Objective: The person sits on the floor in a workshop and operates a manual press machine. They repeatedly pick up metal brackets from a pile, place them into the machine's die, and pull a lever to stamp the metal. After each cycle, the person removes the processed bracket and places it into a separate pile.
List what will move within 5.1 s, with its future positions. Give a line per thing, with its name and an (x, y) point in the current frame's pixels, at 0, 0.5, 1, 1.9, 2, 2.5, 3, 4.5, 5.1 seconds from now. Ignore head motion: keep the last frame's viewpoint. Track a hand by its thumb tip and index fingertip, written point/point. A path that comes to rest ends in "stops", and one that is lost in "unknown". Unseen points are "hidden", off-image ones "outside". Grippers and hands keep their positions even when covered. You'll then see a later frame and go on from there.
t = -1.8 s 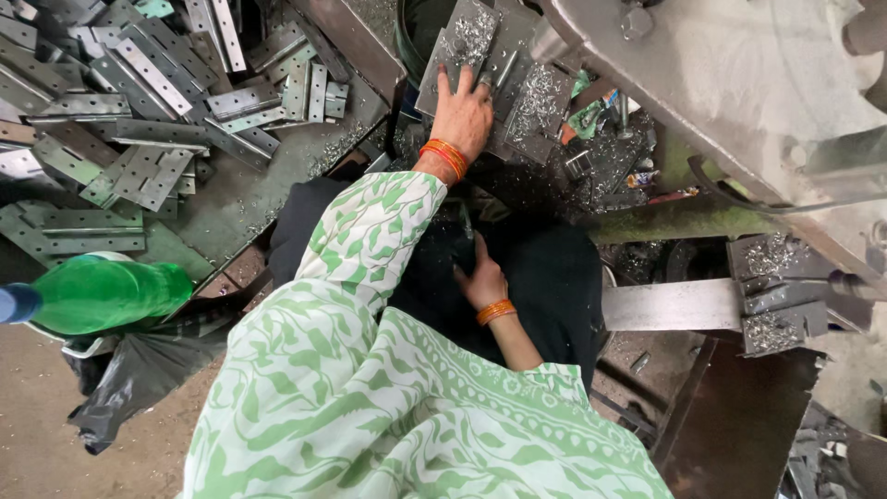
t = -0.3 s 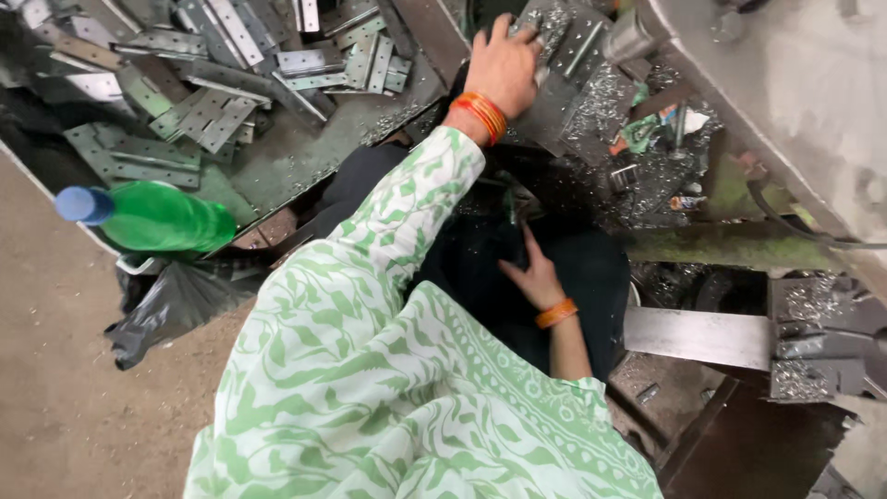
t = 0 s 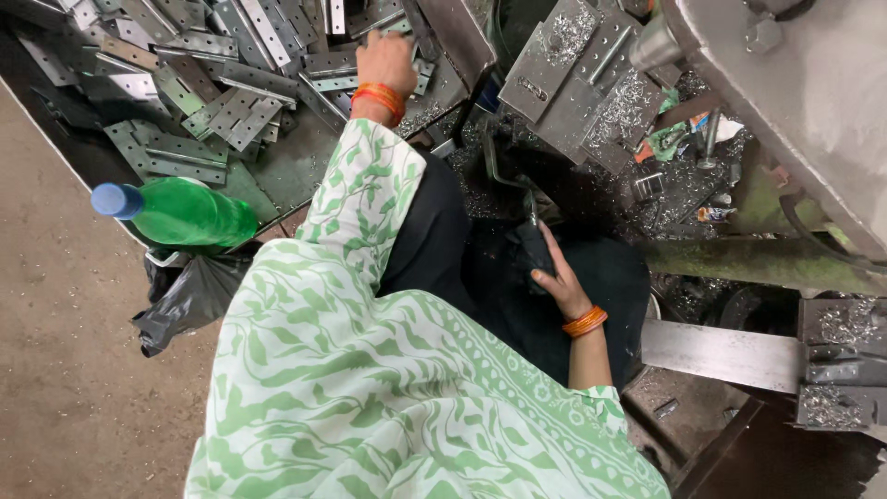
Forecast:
perforated steel hinge: (402, 62) (395, 48) (581, 60) (590, 85) (589, 83) (598, 71) (605, 65) (613, 44) (577, 105)
left hand: (416, 65)/(410, 48) (392, 82)/(401, 70) (539, 86)/(558, 65) (565, 128)/(561, 116) (565, 129)/(561, 118) (564, 123)/(562, 114) (572, 116)/(572, 106) (578, 88)/(579, 76) (543, 135)/(551, 116)
right hand: (534, 274)/(541, 224) (536, 271)/(539, 222) (541, 266)/(546, 220) (527, 251)/(556, 214) (518, 253)/(550, 217) (527, 246)/(555, 221) (510, 263)/(539, 230) (519, 246)/(550, 213) (526, 241)/(555, 206)

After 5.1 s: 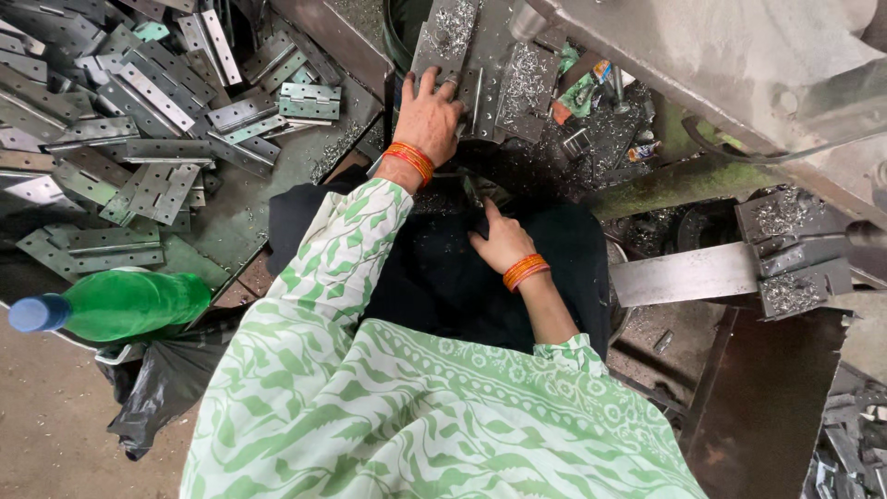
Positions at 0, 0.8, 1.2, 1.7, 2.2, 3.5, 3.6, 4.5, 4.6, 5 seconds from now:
bent metal lever with dark grip: (474, 190) (473, 190) (473, 192) (475, 192) (473, 200) (472, 197) (469, 203) (454, 219) (458, 214) (464, 208)
perforated steel hinge: (475, 97) (477, 101) (476, 98) (474, 117) (512, 107) (484, 73) (482, 71) (480, 55) (481, 52) (487, 47)
left hand: (455, 133)/(456, 113) (464, 148)/(462, 135) (465, 144)/(463, 129) (468, 126)/(466, 114) (452, 84)/(452, 54) (468, 117)/(465, 110) (468, 113)/(467, 105) (467, 95)/(464, 87) stops
right hand: (472, 235)/(490, 195) (473, 234)/(491, 194) (472, 234)/(489, 195) (489, 208)/(506, 169) (524, 131)/(533, 118) (471, 246)/(488, 201) (471, 249)/(486, 203) (452, 261)/(469, 223) (453, 259)/(470, 220) (466, 252)/(483, 211)

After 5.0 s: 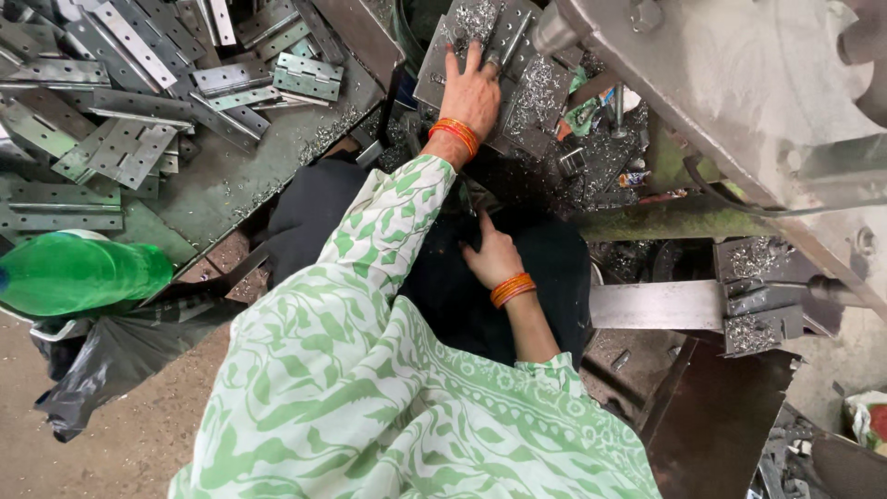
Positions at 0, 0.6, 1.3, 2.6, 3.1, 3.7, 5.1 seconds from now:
perforated steel hinge: (308, 78) (308, 78) (316, 79) (324, 48) (548, 86) (495, 83) (497, 54)
left hand: (490, 92)/(485, 83) (465, 77)/(459, 53) (324, 113)/(318, 69) (320, 64)/(322, 27) (490, 101)/(538, 78) (472, 121)/(471, 102) (476, 107)/(475, 100)
right hand: (463, 247)/(485, 208) (466, 260)/(480, 214) (471, 266)/(477, 211) (475, 260)/(480, 206) (474, 255)/(484, 202) (468, 256)/(482, 210) (466, 235)/(487, 200)

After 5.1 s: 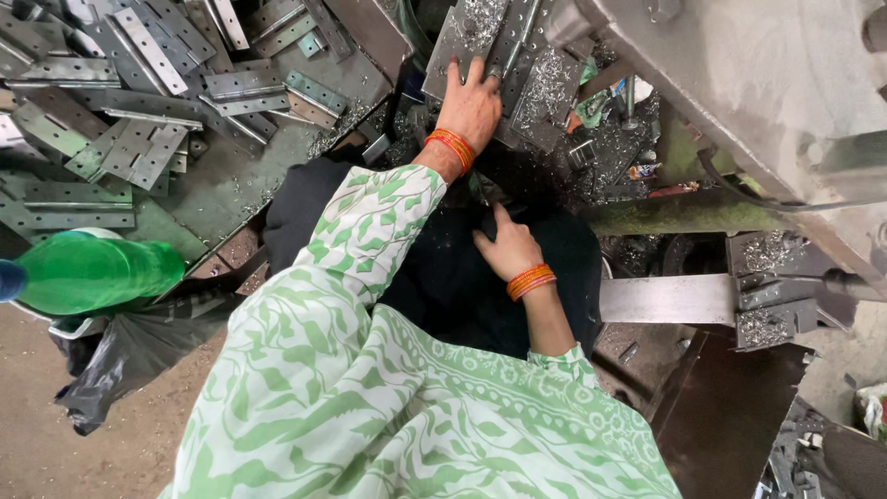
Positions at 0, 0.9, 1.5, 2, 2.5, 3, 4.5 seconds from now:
bent metal lever with dark grip: (481, 194) (469, 212) (475, 202) (476, 202) (480, 182) (479, 181) (480, 191)
perforated steel hinge: (511, 58) (518, 47) (523, 40) (528, 34) (501, 86) (514, 50) (501, 104)
left hand: (488, 111)/(487, 103) (496, 88)/(494, 78) (497, 87)/(497, 74) (497, 88)/(498, 71) (488, 110)/(486, 95) (494, 102)/(488, 89) (484, 100)/(485, 65)
right hand: (477, 240)/(498, 204) (460, 255)/(482, 217) (469, 246)/(491, 209) (467, 247)/(490, 210) (474, 228)/(497, 189) (474, 231)/(498, 193) (505, 151)/(508, 121)

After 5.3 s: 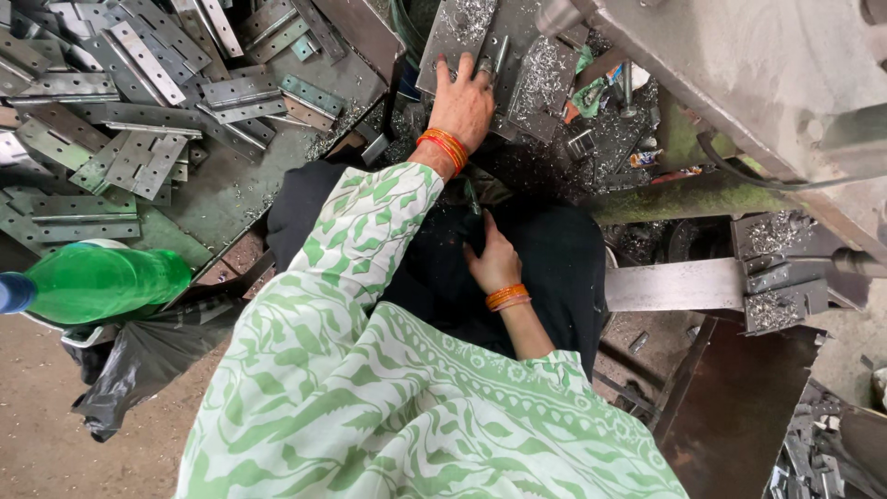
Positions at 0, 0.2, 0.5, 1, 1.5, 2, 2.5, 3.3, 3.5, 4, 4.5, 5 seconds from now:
perforated steel hinge: (499, 61) (498, 57) (497, 59) (503, 54) (509, 44) (501, 26) (509, 28) (514, 16) stops
teal and brown steel hinge: (310, 103) (310, 103) (310, 103) (310, 103) (310, 103) (310, 103) (310, 103) (305, 114) (308, 107) (311, 88) (306, 74) (322, 120)
perforated steel hinge: (240, 89) (240, 89) (240, 89) (240, 89) (240, 89) (240, 89) (240, 89) (240, 89) (240, 89) (240, 89) (240, 89) (280, 77)
left hand: (478, 106)/(477, 94) (480, 102)/(478, 89) (479, 109)/(476, 96) (482, 101)/(479, 90) (485, 83)/(485, 70) (481, 83)/(480, 69) (492, 87)/(489, 74) (299, 118)/(308, 94) (305, 113)/(320, 94) (312, 95)/(316, 87) (303, 97)/(297, 70) (325, 118)/(314, 72)
right hand: (465, 246)/(487, 207) (467, 240)/(491, 197) (475, 232)/(497, 195) (477, 236)/(497, 198) (463, 245)/(484, 204) (455, 250)/(474, 211) (457, 252)/(477, 212) (480, 260)/(482, 206) stops

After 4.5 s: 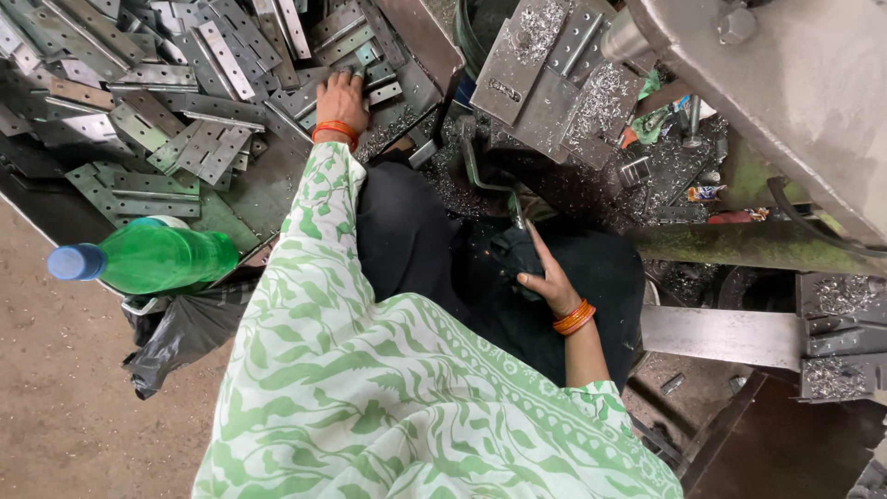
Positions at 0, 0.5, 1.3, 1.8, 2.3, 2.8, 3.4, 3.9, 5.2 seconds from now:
bent metal lever with dark grip: (517, 209) (517, 210) (518, 208) (521, 204) (520, 202) (521, 204) (520, 202) (510, 217) (505, 223)
teal and brown steel hinge: (380, 86) (400, 138) stops
perforated steel hinge: (304, 91) (347, 80) (373, 61) (542, 98) (572, 106) (565, 81) (565, 70) (569, 63) (575, 55)
left hand: (365, 100)/(362, 74) (382, 122)/(377, 77) (364, 89)/(366, 52) (496, 77)/(504, 13) (531, 142)/(529, 120) (537, 119)/(535, 104) (538, 113)/(538, 103) (543, 107)/(542, 96) (549, 94)/(552, 75)
right hand: (520, 278)/(526, 222) (521, 277)/(527, 222) (524, 275)/(530, 222) (523, 269)/(531, 218) (519, 266)/(533, 217) (512, 254)/(541, 215) (511, 251)/(540, 214) (496, 265)/(524, 227) (491, 267)/(517, 231)

